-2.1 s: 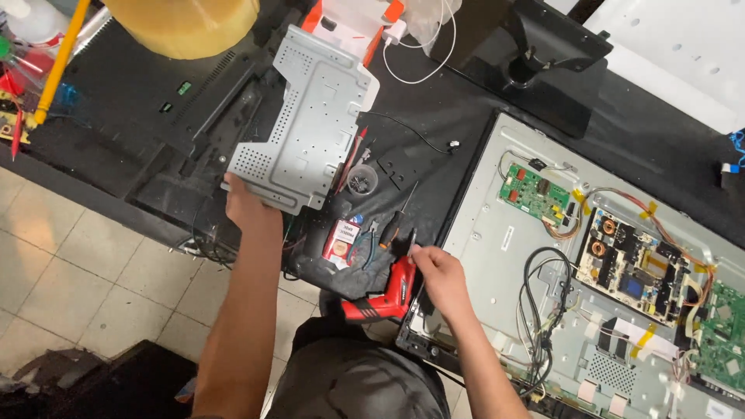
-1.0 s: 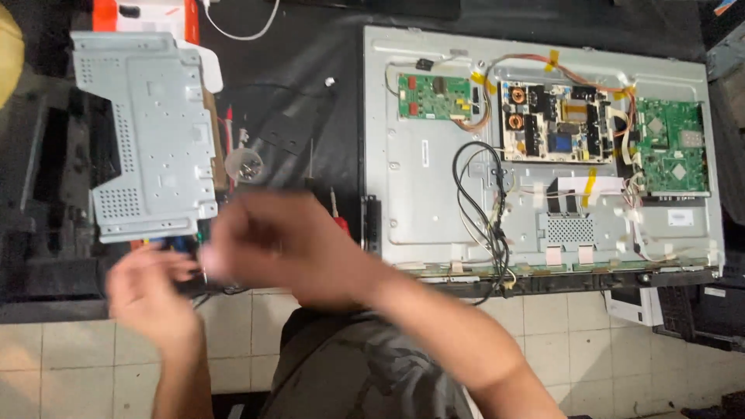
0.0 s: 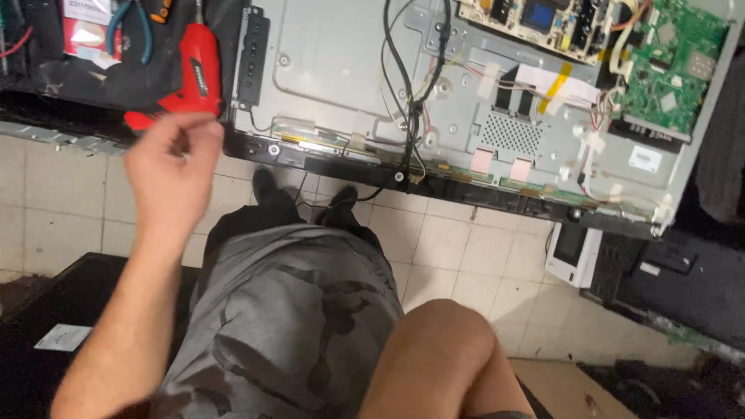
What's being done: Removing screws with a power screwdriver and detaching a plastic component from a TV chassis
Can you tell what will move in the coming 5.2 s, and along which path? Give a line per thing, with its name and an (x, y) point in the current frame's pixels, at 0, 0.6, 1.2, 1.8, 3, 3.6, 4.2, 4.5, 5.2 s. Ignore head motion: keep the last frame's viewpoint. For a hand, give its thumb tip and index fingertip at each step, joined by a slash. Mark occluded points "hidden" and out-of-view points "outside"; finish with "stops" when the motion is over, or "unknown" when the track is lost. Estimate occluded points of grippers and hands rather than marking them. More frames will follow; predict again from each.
red power screwdriver: (196, 76) (170, 61) (166, 104) (174, 90) (224, 93) (222, 89) (221, 90) (218, 91) (182, 78)
black button strip on metal bracket: (251, 58) (251, 58) (263, 40) stops
left hand: (212, 128)/(213, 118) (172, 72)/(167, 49) (179, 125)/(171, 115) (190, 102)/(176, 122) (235, 108)/(214, 105) (221, 110)/(194, 102) (224, 110)/(192, 99) (225, 111)/(190, 99) (189, 99)/(151, 83)
right hand: (288, 386)/(318, 397) (203, 217)/(206, 217) (264, 124)/(225, 94) (256, 94)/(225, 101) (252, 116)/(241, 98) (246, 123)/(235, 87) (248, 120)/(235, 87) (247, 121)/(234, 87) (236, 104)/(236, 94)

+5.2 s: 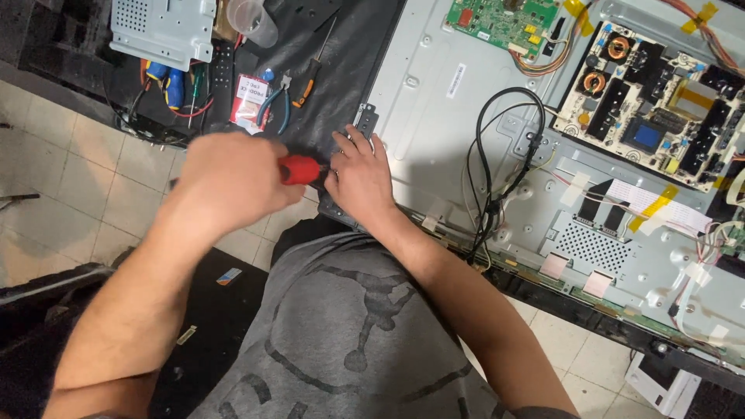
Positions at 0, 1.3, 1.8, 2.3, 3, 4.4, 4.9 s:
red power screwdriver: (297, 170) (305, 95) hidden hidden hidden (193, 141) (229, 145)
black button strip on metal bracket: (364, 126) (357, 147) (352, 158) (358, 155) (367, 160) (363, 150) (355, 147)
left hand: (297, 187)/(275, 167) (354, 100)/(344, 95) (356, 104)/(339, 90) (349, 96)/(340, 92) (350, 85)/(336, 93) (189, 155)/(208, 149) (226, 166)/(235, 139)
right hand: (331, 172)/(334, 164) (379, 139)/(377, 131) (362, 116)/(368, 116) (365, 114)/(371, 118) (385, 114)/(384, 124) (343, 122)/(385, 138) (343, 138)/(366, 141)

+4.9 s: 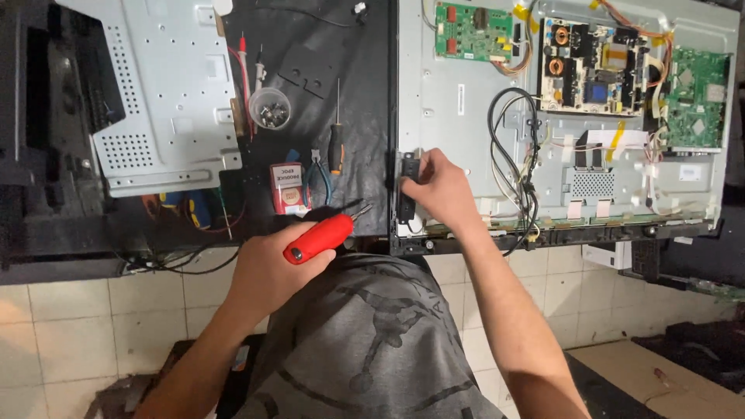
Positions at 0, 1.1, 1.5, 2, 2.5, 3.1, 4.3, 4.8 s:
red power screwdriver: (319, 239) (357, 264) (438, 277) (429, 279) (380, 230) (372, 219) stops
black button strip on metal bracket: (407, 186) (443, 171) stops
left hand: (334, 260)/(314, 230) (378, 276)/(354, 251) (450, 287)/(429, 268) (434, 286)/(414, 269) (393, 246)/(372, 223) (389, 240)/(362, 209) stops
right hand: (402, 184)/(419, 178) (487, 282)/(480, 278) (573, 388)/(565, 385) outside (496, 239)/(494, 236) (481, 239)/(478, 224) (471, 255)/(472, 243) (467, 251)/(469, 241)

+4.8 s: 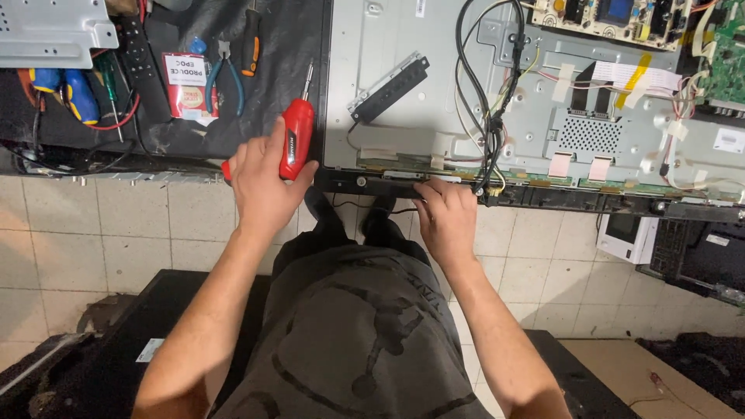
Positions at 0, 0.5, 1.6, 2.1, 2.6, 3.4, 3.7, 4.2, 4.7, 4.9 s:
red power screwdriver: (296, 139) (295, 139) (292, 137) (278, 146) (458, 236) (490, 229) (499, 229) (522, 217) (528, 217) (529, 219)
black power cord: (502, 107) (502, 107) (494, 119) (516, 117) (519, 131) stops
left hand: (315, 165)/(281, 124) (314, 165)/(280, 124) (311, 163)/(277, 121) (271, 159)/(262, 131) (470, 261)/(451, 218) (502, 254)/(473, 217) (503, 255)/(482, 217) (517, 225)/(504, 213) (522, 222)/(504, 211) (523, 222)/(507, 214)
right hand: (415, 198)/(416, 185) (445, 205)/(473, 187) (440, 204)/(452, 198) (543, 214)/(550, 212) (471, 202)/(492, 183) (473, 200)/(480, 191) (473, 201)/(480, 191) (481, 206)/(485, 192) stops

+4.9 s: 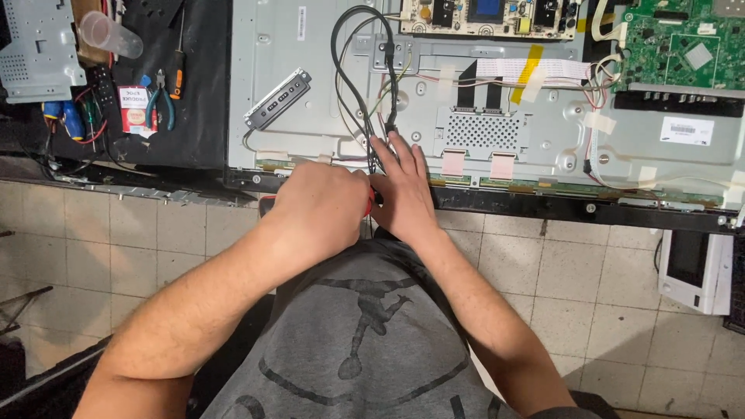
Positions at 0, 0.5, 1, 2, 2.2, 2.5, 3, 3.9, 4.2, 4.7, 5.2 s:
red power screwdriver: (368, 200) (367, 200) (359, 197) (218, 197) (215, 197) (215, 195) (226, 195) (227, 188) (224, 191) (231, 186) (222, 187)
left hand: (355, 202)/(347, 196) (351, 199)/(343, 198) (342, 206)/(335, 197) (217, 227)/(203, 198) (212, 229)/(199, 199) (212, 225)/(197, 195) (219, 224)/(209, 198) (207, 198)/(209, 195) (202, 185)/(197, 175) (216, 208)/(213, 188) (202, 208)/(197, 189)
right hand: (373, 201)/(369, 187) (372, 201)/(369, 185) (369, 201)/(367, 184) (397, 148)/(397, 151) (382, 155)/(379, 160) (379, 156)/(373, 160) (333, 171)/(327, 166) (270, 189)/(277, 189) (276, 194)/(281, 194) (268, 191)/(272, 185) (268, 188)/(270, 179)

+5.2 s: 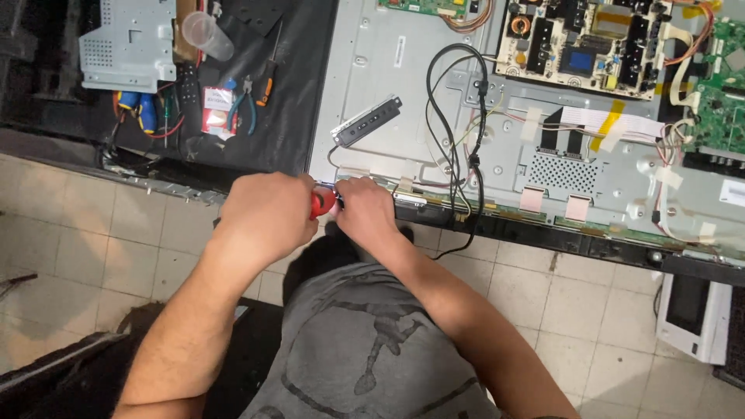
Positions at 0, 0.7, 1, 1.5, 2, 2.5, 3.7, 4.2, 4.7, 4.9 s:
red power screwdriver: (321, 201) (283, 208) (238, 191) (235, 185) (239, 179) (276, 135) (272, 130) stops
long black plastic cover: (417, 215) (417, 215) (417, 215) (383, 208) (377, 205) (373, 230) (366, 150) (381, 117) (377, 83) (358, 79)
left hand: (305, 221)/(297, 201) (277, 238)/(279, 191) (258, 217)/(250, 179) (271, 208)/(248, 172) (272, 200)/(249, 172) (296, 171)/(275, 129) (346, 189)/(350, 169) (367, 142)/(364, 121) (381, 93)/(385, 110) (359, 80)/(378, 112)
right hand: (338, 203)/(341, 195) (345, 186)/(345, 184) (428, 191)/(443, 211) (399, 219)/(405, 205) (409, 223)/(408, 204) (405, 237)/(405, 216) (453, 229)/(446, 238) (404, 184)/(410, 192) (429, 182)/(436, 183) (428, 182)/(437, 180)

